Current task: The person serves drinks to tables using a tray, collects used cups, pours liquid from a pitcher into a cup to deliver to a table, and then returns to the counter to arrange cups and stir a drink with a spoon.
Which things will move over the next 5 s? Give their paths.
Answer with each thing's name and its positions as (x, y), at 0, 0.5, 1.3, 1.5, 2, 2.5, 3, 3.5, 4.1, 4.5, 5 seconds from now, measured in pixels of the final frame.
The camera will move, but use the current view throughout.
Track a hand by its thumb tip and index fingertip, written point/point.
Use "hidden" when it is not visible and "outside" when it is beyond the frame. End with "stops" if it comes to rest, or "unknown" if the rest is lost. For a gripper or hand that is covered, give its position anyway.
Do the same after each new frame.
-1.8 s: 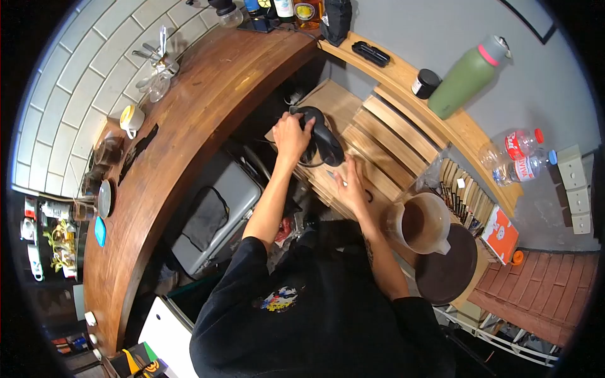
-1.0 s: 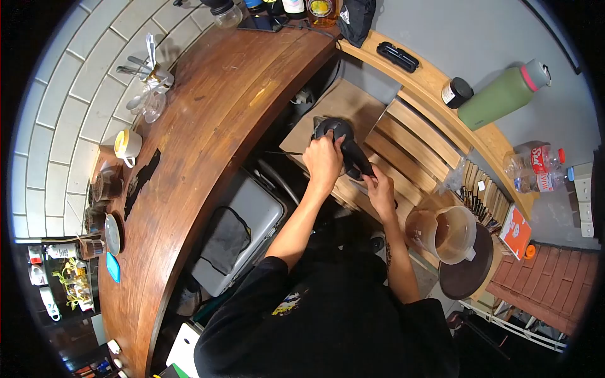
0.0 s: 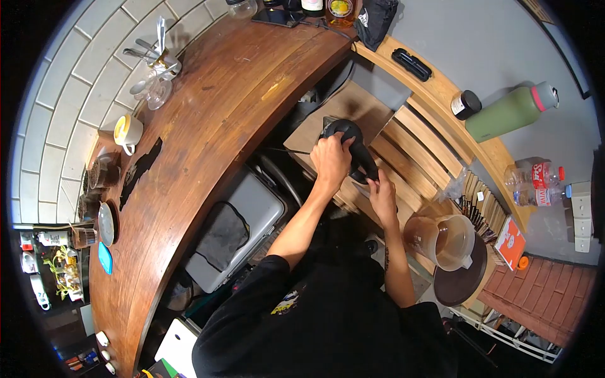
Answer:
black kettle lid: (344, 132) (345, 128) (360, 137) (359, 135) (343, 130) (342, 130) (344, 131) (338, 132) stops
left hand: (350, 139)/(342, 134) (352, 137)/(345, 132) (372, 177)/(369, 176) (371, 173)/(365, 159) (354, 138)/(342, 131) (349, 134)/(337, 130) (350, 136)/(337, 128) (322, 240)/(322, 233) (304, 353)/(311, 349) outside outside
right hand: (369, 177)/(375, 168) (372, 177)/(375, 169) (362, 177)/(370, 164) (363, 176)/(370, 164) (369, 176)/(375, 164) (369, 174)/(376, 164) (368, 174)/(376, 164) (346, 221)/(352, 217) (306, 339)/(308, 335) outside outside

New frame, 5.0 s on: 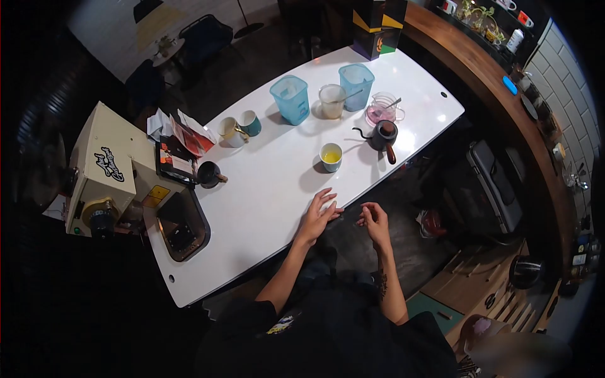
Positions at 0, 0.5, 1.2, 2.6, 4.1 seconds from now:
round dark brown serving tray: (421, 371) (421, 371) (415, 365) (297, 291) (290, 275)
teal cup with white interior: (331, 157) (331, 157) (331, 157) (331, 157) (286, 273)
left hand: (335, 200)/(332, 189) (384, 249)/(387, 249) (387, 357)/(394, 350) (241, 287)/(256, 284) (254, 305)/(262, 300)
right hand: (364, 205)/(361, 204) (416, 299)/(415, 298) outside (357, 291)/(355, 278) (289, 284)/(285, 255)

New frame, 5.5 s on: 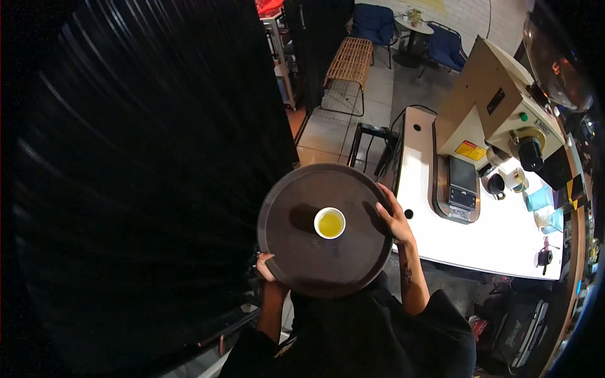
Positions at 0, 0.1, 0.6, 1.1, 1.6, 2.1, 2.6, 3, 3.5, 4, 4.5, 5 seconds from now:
round dark brown serving tray: (325, 230) (321, 217) (313, 145) (352, 105) (385, 72) (404, 53) (427, 44) (433, 36) (435, 32) (433, 25) (423, 21) (407, 22)
teal cup with white interior: (329, 223) (326, 210) (320, 143) (354, 104) (386, 72) (407, 54) (431, 45) (436, 37) (438, 33) (434, 25) (424, 21) (408, 21)
left hand: (264, 255)/(271, 245) (258, 239)/(265, 230) (268, 131)/(275, 122) (322, 83)/(330, 78) (369, 59)/(371, 54) (394, 41)/(397, 40) (416, 34)/(415, 32) (419, 29)/(416, 27) (421, 25)/(420, 28) (418, 18)/(419, 24) (409, 16)/(410, 23) (393, 13)/(393, 19)
right hand: (378, 203)/(379, 185) (373, 189)/(375, 173) (366, 150)/(373, 144) (390, 127)/(400, 125) (413, 90)/(421, 91) (426, 68)/(434, 71) (449, 56)/(454, 57) (453, 44)/(456, 45) (452, 37)/(455, 38) (447, 27)/(448, 28) (436, 22)/(435, 23) (426, 18)/(424, 20)

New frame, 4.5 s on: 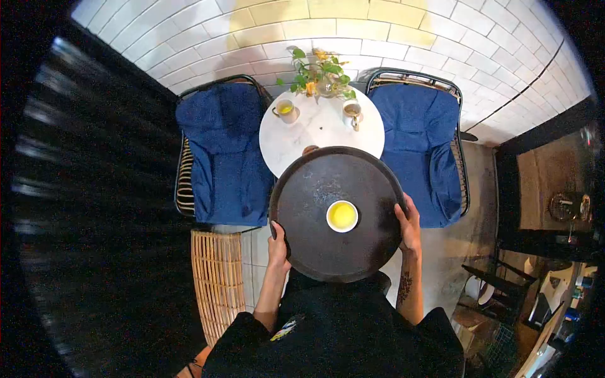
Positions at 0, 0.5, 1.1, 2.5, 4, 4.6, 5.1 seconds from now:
round dark brown serving tray: (337, 214) (292, 165) (257, 170) (280, 166) (450, 315) (515, 325) (540, 327)
teal cup with white interior: (342, 216) (292, 172) (251, 173) (280, 170) (452, 316) (518, 328) (544, 330)
left hand: (274, 219)/(289, 220) (235, 164)/(245, 173) (212, 187)/(224, 195) (226, 177)/(241, 181) (455, 270)/(457, 257) (534, 290)/(533, 281) (553, 302)/(556, 294)
right hand: (396, 202)/(396, 190) (359, 148)/(352, 148) (340, 113)/(359, 102) (344, 118)/(342, 118) (452, 352)/(460, 349) (503, 357)/(505, 357) (529, 355)/(531, 354)

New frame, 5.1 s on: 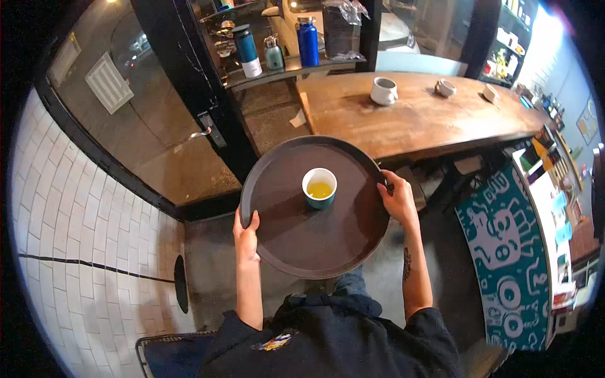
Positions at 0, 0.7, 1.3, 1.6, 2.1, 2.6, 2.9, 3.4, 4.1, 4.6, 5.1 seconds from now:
round dark brown serving tray: (315, 207) (334, 155) (339, 145) (340, 143) (343, 138) (342, 138) (342, 138) (343, 137) (342, 142) (346, 166) (347, 261)
teal cup with white interior: (320, 188) (329, 147) (336, 139) (340, 136) (348, 117) (376, 90) (386, 92) stops
large white mug: (384, 92) (384, 92) (402, 91) (419, 95) (413, 67) (413, 67) (413, 67) (413, 67) (423, 84) (422, 100) (364, 238)
left hand: (257, 209)/(248, 199) (287, 155)/(271, 155) (291, 146)/(280, 144) (294, 145)/(281, 143) (298, 140)/(285, 137) (297, 142)/(284, 138) unknown
right hand: (382, 182)/(381, 169) (392, 93)/(396, 84) (398, 100)/(405, 83) (415, 105)/(424, 88) (354, 124)/(344, 94) (371, 91)/(378, 76) (380, 90)/(388, 79) (410, 86)/(411, 79) (427, 105)/(424, 113) (427, 127)/(424, 142) (382, 237)/(387, 251)

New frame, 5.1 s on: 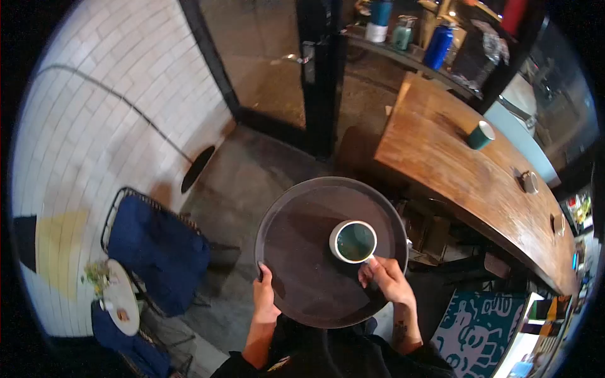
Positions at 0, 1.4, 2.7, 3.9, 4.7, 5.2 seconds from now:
round dark brown serving tray: (331, 251) (324, 268) (320, 268) outside outside hidden
large white mug: (353, 242) (354, 208) (341, 218) outside outside hidden
left hand: (263, 260)/(270, 261) (296, 278)/(302, 286) (292, 270)/(300, 276) outside outside unknown
right hand: (373, 256)/(366, 273) (363, 206)/(363, 211) (358, 227)/(355, 231) outside outside unknown

